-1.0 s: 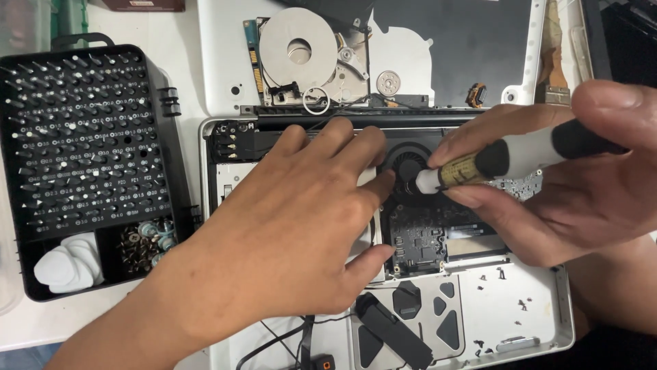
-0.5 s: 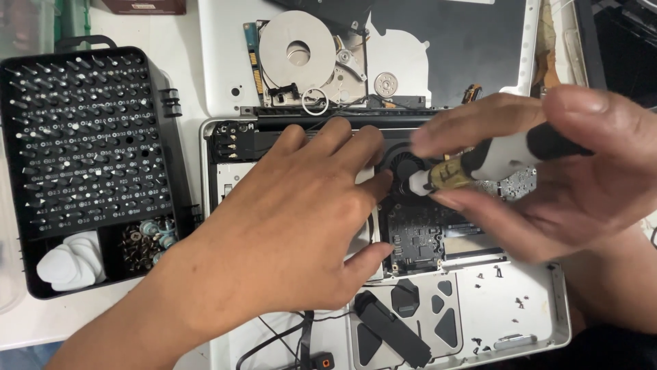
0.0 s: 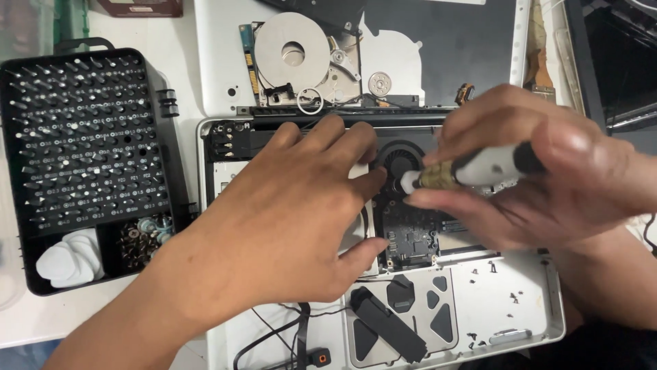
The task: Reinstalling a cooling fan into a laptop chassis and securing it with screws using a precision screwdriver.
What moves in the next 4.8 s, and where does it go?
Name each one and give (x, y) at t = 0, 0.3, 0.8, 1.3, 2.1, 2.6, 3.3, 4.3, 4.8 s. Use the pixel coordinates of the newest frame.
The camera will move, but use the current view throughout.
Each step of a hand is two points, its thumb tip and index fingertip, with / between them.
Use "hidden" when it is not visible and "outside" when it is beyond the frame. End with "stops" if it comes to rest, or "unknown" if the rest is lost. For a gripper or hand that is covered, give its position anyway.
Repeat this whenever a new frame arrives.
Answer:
precision screwdriver with grey and black handle: (467, 170) (466, 155) (474, 194) (473, 193) hidden hidden hidden (456, 177) (549, 48)
left hand: (381, 253)/(373, 189) (383, 253)/(373, 193) (366, 253)/(371, 181) (361, 261)/(374, 174) (352, 250)/(356, 160) (355, 253)/(368, 171) (331, 254)/(328, 202) (379, 255)/(385, 194) (381, 244)/(381, 162)
right hand: (408, 191)/(563, 121) (435, 180)/(547, 108) (427, 203)/(566, 176) (426, 211)/(465, 150) (557, 223)/(513, 207) (531, 220)/(486, 200) (544, 211)/(483, 185) (413, 200)/(435, 141) outside/(606, 73)

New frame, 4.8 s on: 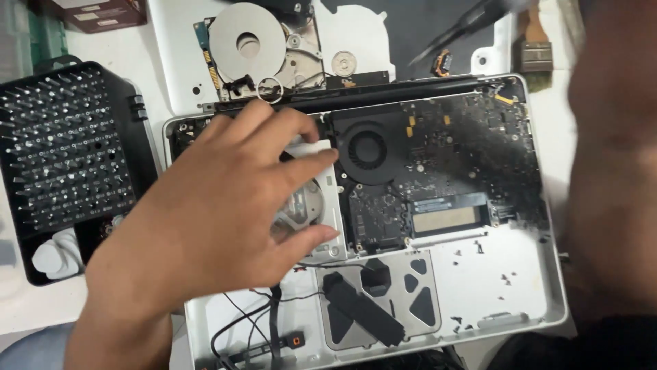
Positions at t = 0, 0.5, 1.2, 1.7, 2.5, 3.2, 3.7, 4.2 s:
precision screwdriver with grey and black handle: (493, 10) (511, 15) (613, 315) (612, 320) (574, 338) (576, 341) (569, 328) outside
tiny dark screw: (459, 264) (459, 264) (459, 264) (480, 276) (408, 299) (405, 302) (403, 296) hidden
left hand: (333, 239)/(333, 155) (341, 231)/(328, 187) (348, 230)/(333, 195) (351, 230)/(334, 200) (409, 293)/(413, 281) (407, 294)/(394, 286) (404, 280)/(376, 285) (375, 250)/(373, 178)
right hand: (617, 8)/(564, 31) outside outside/(578, 296) (560, 310)/outside (623, 347)/outside (630, 360)/outside (607, 324)/outside outside

